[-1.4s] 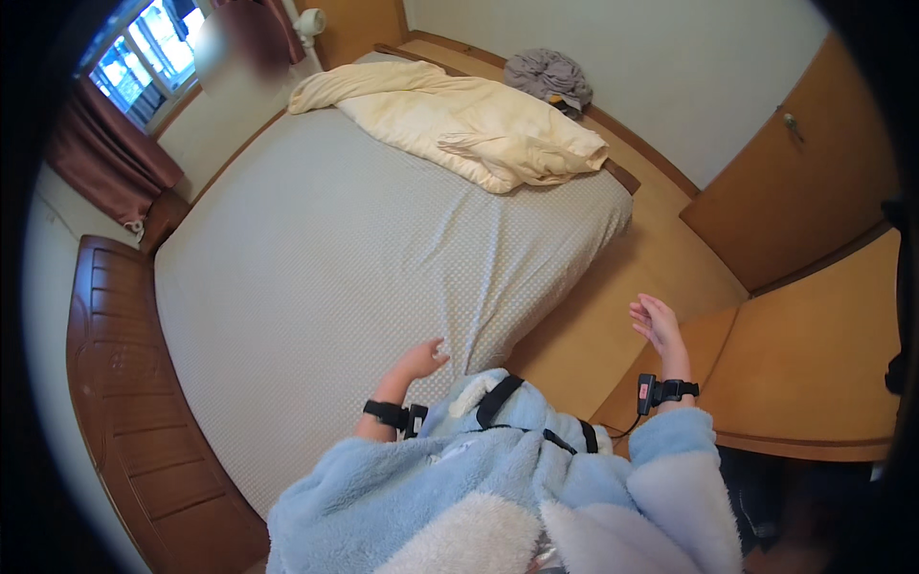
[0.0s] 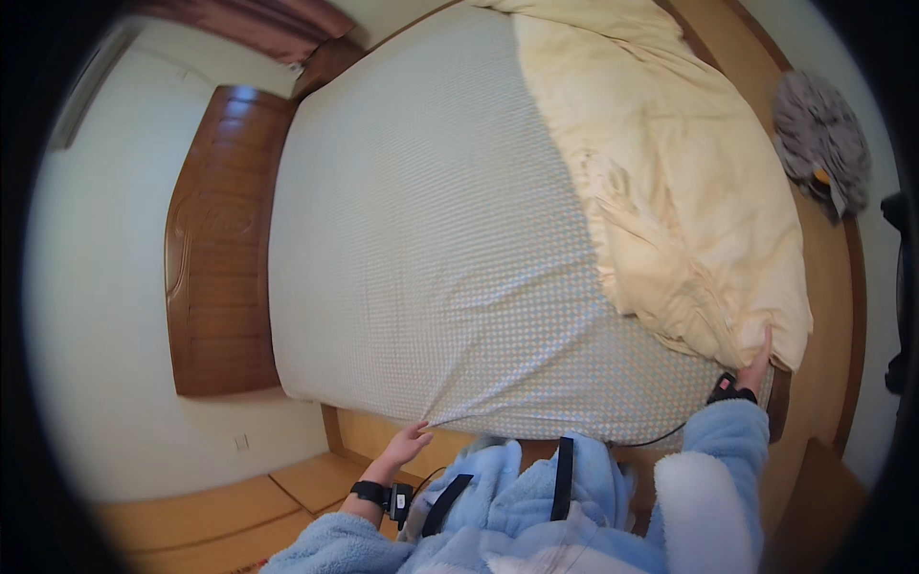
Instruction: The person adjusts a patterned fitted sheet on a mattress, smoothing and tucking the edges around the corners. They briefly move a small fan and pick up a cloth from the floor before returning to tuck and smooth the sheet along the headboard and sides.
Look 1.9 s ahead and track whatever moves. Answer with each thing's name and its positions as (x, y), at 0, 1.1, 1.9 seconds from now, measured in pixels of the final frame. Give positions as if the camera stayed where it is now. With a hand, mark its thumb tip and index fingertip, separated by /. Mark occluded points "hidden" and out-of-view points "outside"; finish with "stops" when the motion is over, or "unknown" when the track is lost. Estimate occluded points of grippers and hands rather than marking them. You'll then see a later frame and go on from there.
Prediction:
pale yellow quilt: (668, 179) (366, 206) (366, 206)
left hand: (432, 434)/(428, 422) (372, 442)/(374, 428) (579, 531)/(593, 507)
right hand: (770, 330)/(758, 323) (321, 404)/(322, 377) outside/(741, 562)

